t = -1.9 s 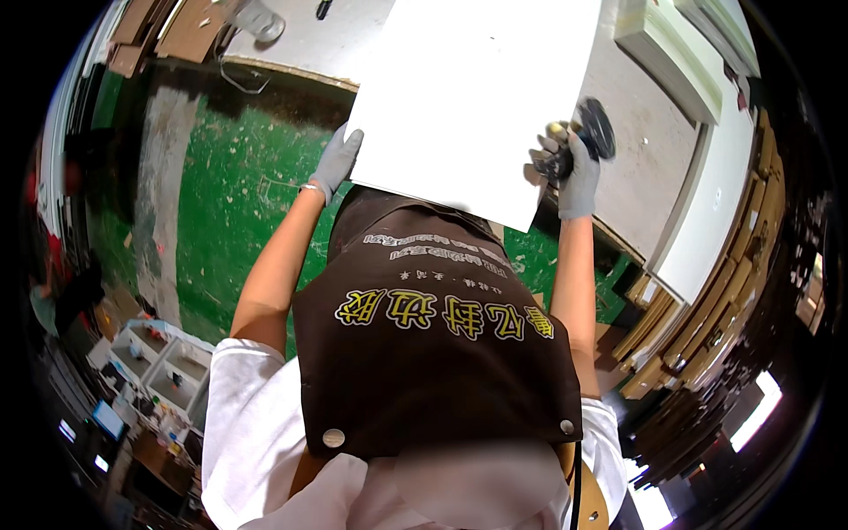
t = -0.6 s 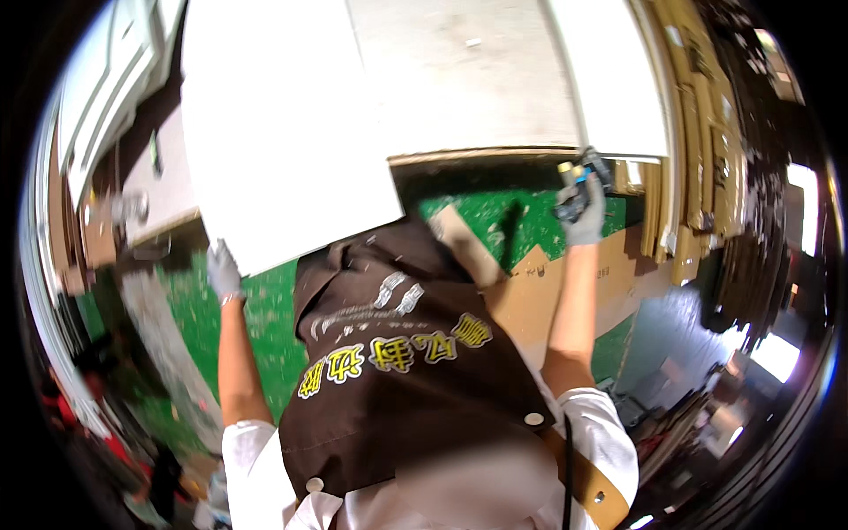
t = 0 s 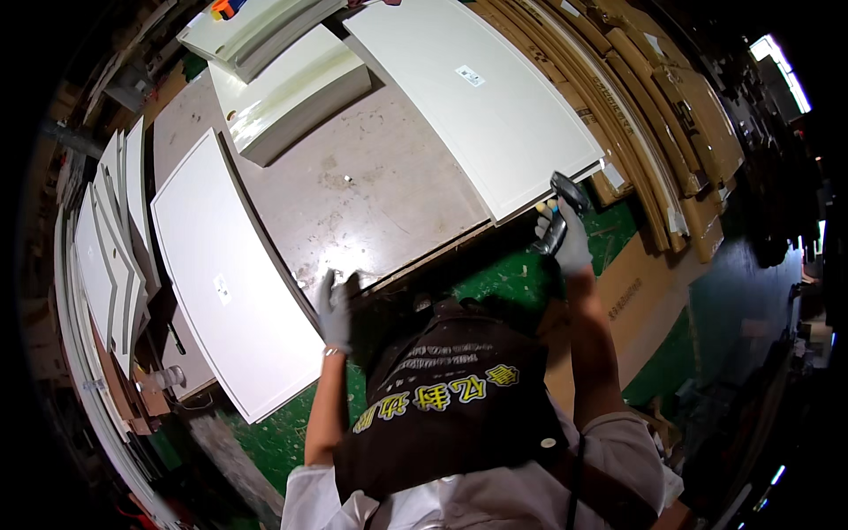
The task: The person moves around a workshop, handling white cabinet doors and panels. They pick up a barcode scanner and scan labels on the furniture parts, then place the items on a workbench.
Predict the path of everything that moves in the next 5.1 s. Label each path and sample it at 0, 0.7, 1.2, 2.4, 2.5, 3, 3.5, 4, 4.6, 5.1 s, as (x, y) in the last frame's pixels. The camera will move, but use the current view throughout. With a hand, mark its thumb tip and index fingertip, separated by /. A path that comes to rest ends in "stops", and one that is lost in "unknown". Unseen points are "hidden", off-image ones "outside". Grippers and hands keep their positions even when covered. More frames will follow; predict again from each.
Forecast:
black handheld barcode scanner: (562, 209) (502, 89) (505, 92) (373, 185) (372, 167) (515, 88) (471, 94) (474, 92) (477, 90) (481, 115)
left hand: (340, 287)/(331, 273) (488, 212)/(479, 212) (487, 202)/(478, 206) (368, 319)/(366, 313) (371, 332)/(366, 324) (381, 311)/(379, 305) (392, 325)/(388, 323) (420, 317)/(416, 319) (422, 322)/(420, 321) (428, 322)/(425, 322)
right hand: (561, 200)/(553, 202) (500, 88)/(503, 99) (492, 86)/(497, 97) (369, 175)/(371, 198) (382, 160)/(383, 182) (520, 79)/(508, 92) (477, 95)/(479, 105) (469, 75)/(458, 81) (474, 91)/(465, 97) (485, 106)/(475, 115)

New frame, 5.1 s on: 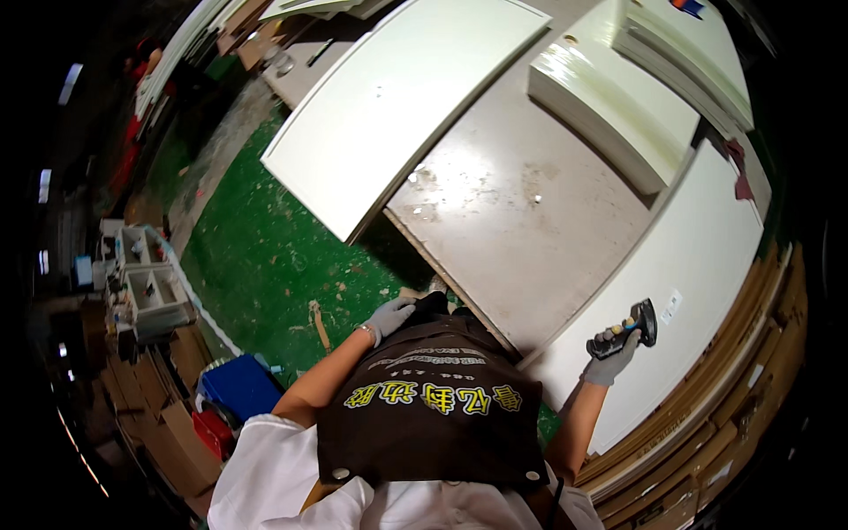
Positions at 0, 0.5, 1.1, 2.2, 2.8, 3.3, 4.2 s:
black handheld barcode scanner: (629, 330) (504, 196) (397, 98) (459, 130) (507, 165) (505, 156) (505, 156)
white cabinet door with label: (391, 103) (391, 103) (391, 105) (394, 102) (387, 106) (399, 128) (400, 103)
left hand: (412, 309)/(414, 304) (374, 273)/(382, 273) (341, 208)/(339, 208) (317, 206)/(325, 215) (307, 185)/(281, 179) (302, 125)/(294, 127) (305, 119)/(309, 121)
right hand: (639, 332)/(629, 322) (519, 194)/(496, 201) (399, 89)/(396, 109) (467, 127)/(458, 138) (499, 182)/(524, 168) (479, 180)/(514, 166) (411, 202)/(434, 188)

